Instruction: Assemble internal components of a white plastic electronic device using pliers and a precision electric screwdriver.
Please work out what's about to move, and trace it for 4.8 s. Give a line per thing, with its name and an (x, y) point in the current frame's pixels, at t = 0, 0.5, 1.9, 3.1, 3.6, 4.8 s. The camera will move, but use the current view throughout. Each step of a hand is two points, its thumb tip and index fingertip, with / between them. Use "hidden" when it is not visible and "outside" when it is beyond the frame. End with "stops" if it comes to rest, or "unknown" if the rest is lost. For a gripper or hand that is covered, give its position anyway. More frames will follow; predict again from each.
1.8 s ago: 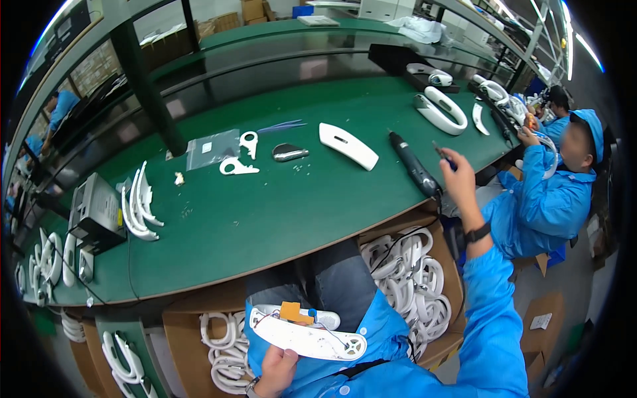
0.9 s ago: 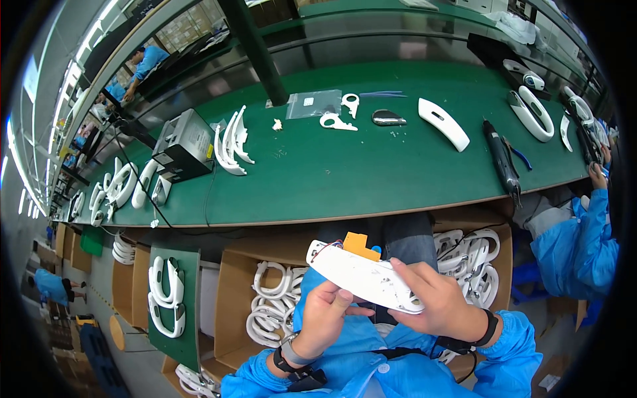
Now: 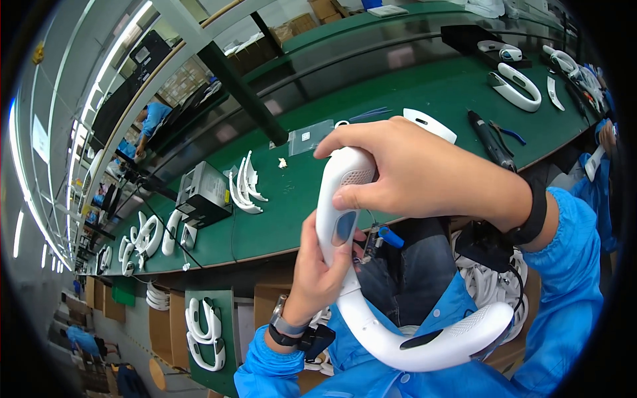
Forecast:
white U-shaped neck fan housing: (348, 279) (350, 279) (341, 291) (364, 307) (357, 286) (386, 304)
left hand: (344, 241)/(329, 207) (342, 232)/(348, 218) (352, 284)/(336, 254) (345, 289)/(353, 254) (339, 263)/(345, 246) (372, 284)/(355, 240)
right hand: (343, 198)/(331, 156) (347, 204)/(337, 171) (352, 292)/(338, 216) (368, 289)/(359, 241) (362, 278)/(359, 235) (385, 316)/(373, 300)

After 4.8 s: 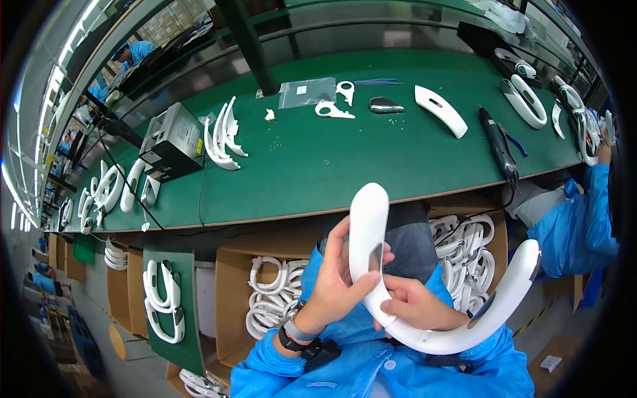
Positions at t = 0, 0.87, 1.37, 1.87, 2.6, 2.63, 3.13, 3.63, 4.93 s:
white U-shaped neck fan housing: (383, 294) (380, 296) (392, 282) (394, 289) (388, 281) (387, 281) (413, 270) (423, 258) (398, 244)
small blue circuit board: hidden hidden hidden hidden hidden hidden (389, 263) (387, 267) (404, 278)
blue cylindrical battery: hidden hidden hidden hidden hidden hidden (378, 273) (384, 261) (378, 288)
left hand: (374, 270)/(357, 217) (363, 281)/(374, 240) (390, 286)/(387, 253) (393, 297)/(387, 261) (376, 297)/(364, 258) (376, 297)/(364, 258) (358, 280)/(369, 248) (369, 272)/(390, 253) (394, 299)/(401, 275)
right hand: (379, 305)/(363, 286) (392, 292)/(379, 290) (407, 259)/(395, 250) (393, 279)/(389, 258) (404, 305)/(400, 285) (405, 305)/(401, 285) (431, 274)/(419, 263) (442, 256)/(427, 249) (415, 283)/(409, 273)

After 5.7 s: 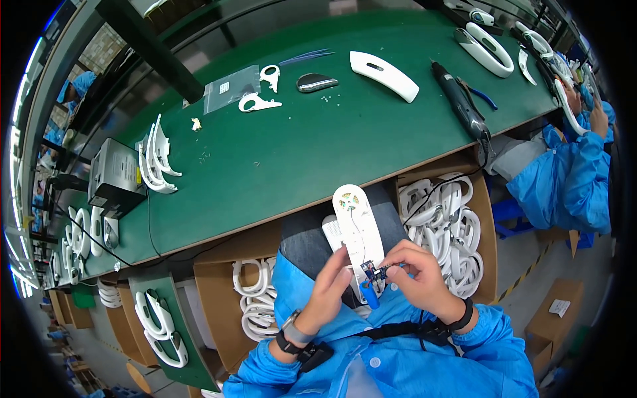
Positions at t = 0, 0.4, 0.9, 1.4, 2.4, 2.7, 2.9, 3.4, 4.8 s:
white U-shaped neck fan housing: (358, 242) (354, 236) (339, 229) (332, 225) (340, 235) (342, 237) (343, 237) (347, 236) (351, 231)
small blue circuit board: (374, 273) (386, 263) (372, 252) (364, 247) (359, 261) (361, 263) (365, 264) (370, 266) (368, 253)
blue cylindrical battery: (369, 296) (368, 288) (357, 280) (372, 277) (380, 230) (378, 239) hidden hidden hidden
left hand: (346, 268)/(352, 244) (345, 256)/(369, 234) (353, 255)/(355, 224) (350, 252)/(349, 212) (342, 259)/(359, 233) (349, 263)/(357, 236) (355, 265)/(362, 237) (360, 272)/(363, 242) (352, 266)/(368, 232)
right hand: (387, 273)/(383, 267) (399, 262)/(393, 256) (398, 257)/(406, 241) (373, 286)/(375, 272) (387, 233)/(380, 223) (386, 251)/(379, 232) (392, 260)/(390, 239) (378, 273)/(381, 252) (378, 255)/(381, 254)

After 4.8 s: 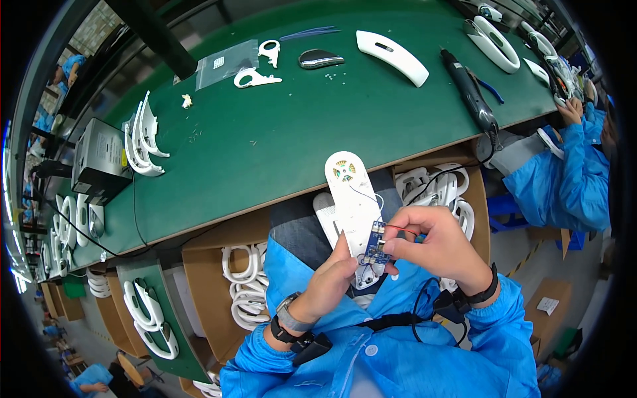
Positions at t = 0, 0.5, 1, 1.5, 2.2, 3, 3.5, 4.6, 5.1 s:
white U-shaped neck fan housing: (355, 219) (361, 221) (356, 218) (356, 224) (358, 225) (358, 224) (346, 219) (331, 195) (328, 183)
small blue circuit board: (376, 244) (365, 249) (362, 248) (358, 258) (358, 265) (354, 262) (350, 241) (340, 218) (337, 200)
left hand: (357, 258)/(372, 220) (350, 245)/(376, 222) (359, 261)/(372, 223) (364, 271)/(362, 230) (358, 286)/(363, 237) (351, 276)/(364, 236) (346, 240)/(362, 219) (332, 215)/(342, 195) (330, 195)/(346, 187)
right hand: (387, 247)/(390, 245) (379, 250)/(379, 243) (379, 249)/(375, 234) (374, 268)/(370, 254) (374, 273)/(371, 257) (370, 273)/(366, 257) (359, 248)/(363, 222) (362, 224)/(358, 207) (351, 235)/(342, 228)

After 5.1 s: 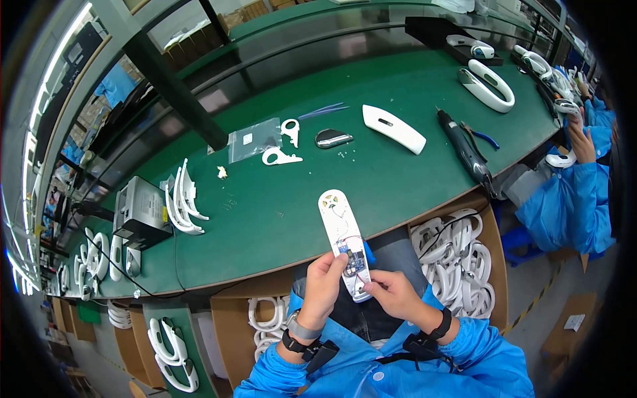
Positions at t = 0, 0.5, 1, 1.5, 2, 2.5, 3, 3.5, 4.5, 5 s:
white U-shaped neck fan housing: (344, 245) (343, 232) (345, 232) (348, 227) (348, 227) (348, 227) (348, 227) (348, 227) (348, 227) (353, 228)
black electric screwdriver: (464, 147) (464, 147) (464, 147) (460, 141) (473, 213) (432, 147) (415, 136) (392, 121) (399, 140) (389, 197)
small blue circuit board: (351, 259) (348, 244) (348, 249) (352, 243) stops
left hand: (345, 255)/(358, 248) (355, 289)/(345, 267) (354, 292)/(344, 271) (356, 296)/(373, 276) (442, 281)/(441, 226) (284, 222)/(279, 215) (287, 209)/(280, 206) (338, 223)/(334, 205) (344, 246)/(344, 217) (340, 271)/(352, 252)
right hand: (364, 287)/(356, 282) (358, 270)/(350, 264) (398, 266)/(395, 267) (477, 172)/(480, 146) (496, 232)/(434, 193) (404, 156)/(414, 127) (401, 136)/(392, 102) (476, 102)/(346, 94) (479, 114)/(356, 116) (459, 185)/(362, 173)

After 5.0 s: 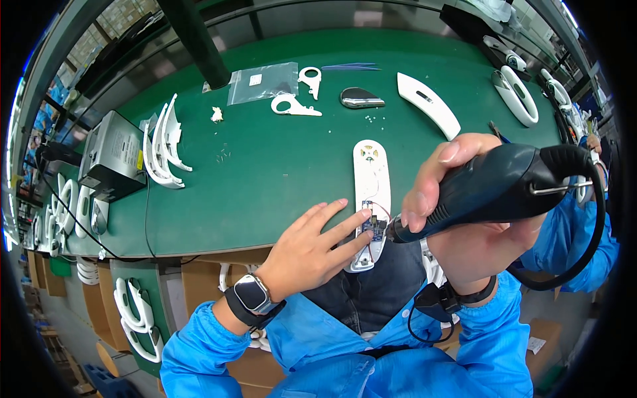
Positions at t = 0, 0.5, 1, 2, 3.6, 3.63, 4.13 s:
black electric screwdriver: (483, 189) (462, 212) (426, 276) (458, 237) (527, 181) (526, 180) (519, 177)
left hand: (347, 254)/(369, 235) (346, 250)/(365, 234) (354, 245)/(368, 232) (348, 249)/(368, 235) (359, 207)/(363, 171) (359, 208)/(363, 172) (357, 206)/(366, 176)
right hand: (560, 199)/(450, 148) (537, 244)/(420, 171) (471, 330)/(405, 240) (518, 287)/(398, 199) (598, 208)/(554, 103) (597, 208)/(553, 102) (599, 208)/(543, 92)

